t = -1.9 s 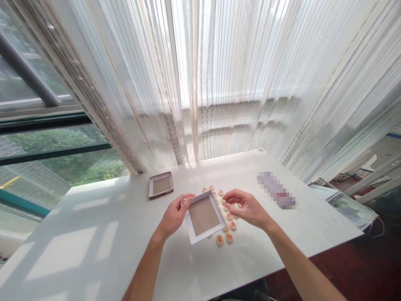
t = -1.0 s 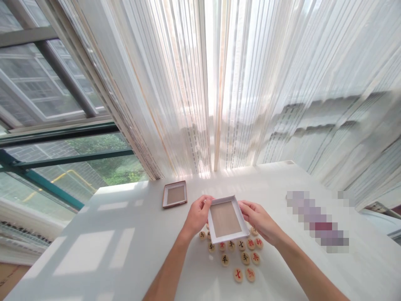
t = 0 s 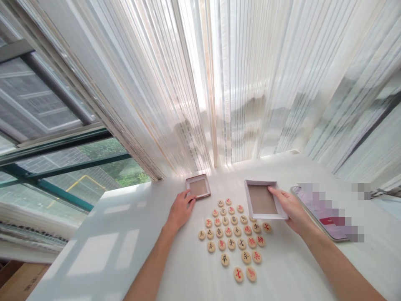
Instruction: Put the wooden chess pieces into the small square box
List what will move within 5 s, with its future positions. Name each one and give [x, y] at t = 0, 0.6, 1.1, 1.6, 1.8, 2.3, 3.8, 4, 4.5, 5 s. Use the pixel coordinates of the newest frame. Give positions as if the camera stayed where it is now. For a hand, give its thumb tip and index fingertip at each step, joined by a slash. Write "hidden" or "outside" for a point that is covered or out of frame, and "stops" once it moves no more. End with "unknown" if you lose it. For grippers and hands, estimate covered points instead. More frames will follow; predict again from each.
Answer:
white square box: [264, 201] [259, 203] [226, 289] outside outside outside outside outside outside outside
brown square box lid: [198, 186] [217, 178] stops
round wooden chess piece: hidden hidden hidden [266, 266] [261, 266] [244, 269] [199, 293] [197, 289] [199, 292] [198, 286]
left hand: [193, 200]/[197, 197] [211, 197]/[212, 191] [200, 279]/[197, 247] [191, 294]/[194, 266] [192, 291]/[194, 267] [201, 288]/[203, 269] [198, 300]/[200, 287] [198, 297]/[200, 287] [198, 296]/[203, 291] [195, 294]/[199, 281]
right hand: [268, 187]/[263, 191] [265, 191]/[259, 193] [233, 266]/[231, 267] [267, 272]/[265, 255] [262, 273]/[262, 259] [243, 278]/[241, 255] outside outside outside outside

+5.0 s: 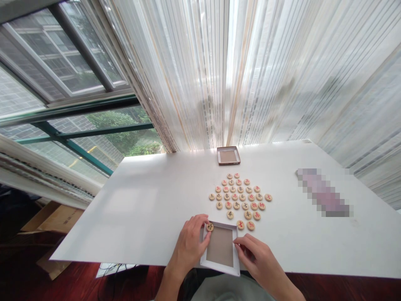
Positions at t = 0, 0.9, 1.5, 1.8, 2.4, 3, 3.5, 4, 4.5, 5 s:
white square box: [221, 247] [223, 245] [231, 247] [232, 246] [231, 247] [217, 239] [232, 244] [233, 245] [226, 237] [224, 236]
round wooden chess piece: [209, 227] [212, 224] [217, 224] [218, 223] [217, 226] [205, 218] [219, 222] [218, 222] [213, 219] [212, 219]
left hand: [206, 231]/[210, 224] [211, 232]/[212, 216] [220, 225]/[221, 217] [220, 223]/[221, 216] [216, 233]/[215, 214] [205, 216]/[207, 211] [219, 220]/[223, 218] [222, 220]/[224, 221] [209, 212]/[215, 211] [208, 213]/[214, 213]
right hand: [237, 246]/[234, 248] [239, 244]/[241, 252] [249, 245]/[251, 253] [250, 244]/[252, 253] [249, 245]/[251, 253] [260, 230]/[254, 220] [256, 227]/[251, 217] [247, 225]/[242, 223] [257, 210]/[253, 206] [245, 207]/[244, 206]

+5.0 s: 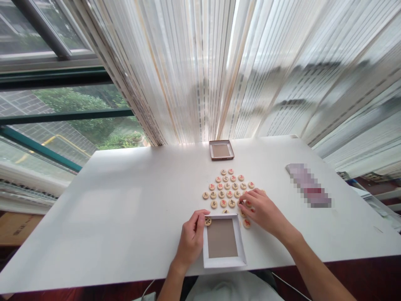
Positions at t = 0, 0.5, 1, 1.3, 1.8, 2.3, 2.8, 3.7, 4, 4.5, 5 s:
white square box: [222, 240] [218, 245] [219, 248] [218, 248] [215, 250] [216, 253] [216, 252] [216, 252] [221, 248] stops
round wooden chess piece: [207, 221] [227, 257] [228, 260] [224, 257] [207, 233] [206, 230] stops
left hand: [203, 215]/[209, 213] [202, 222]/[207, 220] [201, 241]/[204, 224] [211, 281]/[204, 231] [205, 257]/[204, 231] [202, 252]/[204, 231] [199, 249]/[205, 230] [198, 248]/[204, 230] [202, 240]/[204, 225] [205, 231]/[208, 229] [205, 231]/[209, 230]
right hand: [241, 205]/[240, 204] [244, 205]/[242, 204] [232, 263]/[230, 268] [226, 255]/[227, 260] [210, 235]/[206, 237] [210, 238]/[207, 234] [210, 233]/[206, 234] [211, 234]/[205, 235] [243, 228]/[237, 224] [250, 206]/[246, 205] [245, 206]/[242, 206]

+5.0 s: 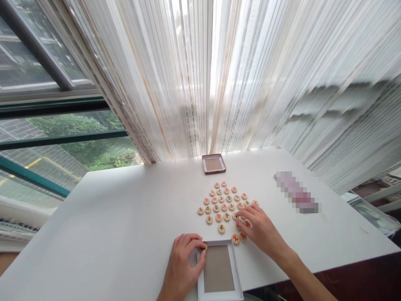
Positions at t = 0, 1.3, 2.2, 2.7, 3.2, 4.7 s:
round wooden chess piece: [235, 216] [235, 216] [235, 214] [227, 223] [210, 246] [210, 244]
left hand: [202, 251]/[206, 249] [198, 249]/[200, 246] [195, 248]/[198, 242] [195, 253]/[199, 242] [198, 254]/[200, 243] [200, 251]/[202, 243]
right hand: [240, 219]/[236, 219] [243, 224]/[238, 220] [236, 214]/[238, 214] [232, 229]/[224, 223] [215, 252]/[211, 246] [215, 252]/[210, 245]

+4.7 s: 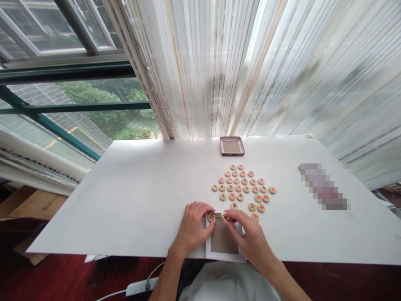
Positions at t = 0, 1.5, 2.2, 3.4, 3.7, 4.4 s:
right hand: [229, 223]/[224, 217] [225, 223]/[218, 222] [224, 222]/[219, 221] [260, 192]/[256, 189] [252, 192]/[249, 189] [258, 190]/[255, 186]

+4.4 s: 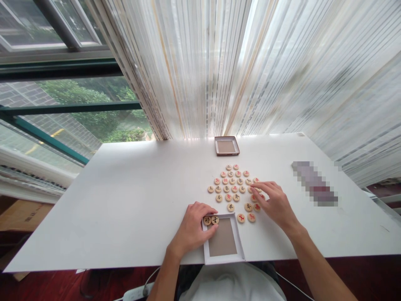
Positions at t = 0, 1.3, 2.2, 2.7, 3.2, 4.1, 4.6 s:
round wooden chess piece: [240, 181] [240, 181] [241, 181] [240, 180] [238, 184] [242, 210] [252, 213]
left hand: [215, 225]/[218, 216] [239, 185]/[241, 184] [243, 182]/[242, 183] [243, 181]/[241, 181] [247, 188]/[247, 184] [243, 214]/[245, 207] [232, 215]/[232, 211]
right hand: [254, 190]/[250, 187] [278, 206]/[275, 202] [278, 206]/[274, 203] [278, 207]/[274, 204] [278, 206]/[274, 203] [251, 218]/[247, 211] [257, 216]/[249, 206]

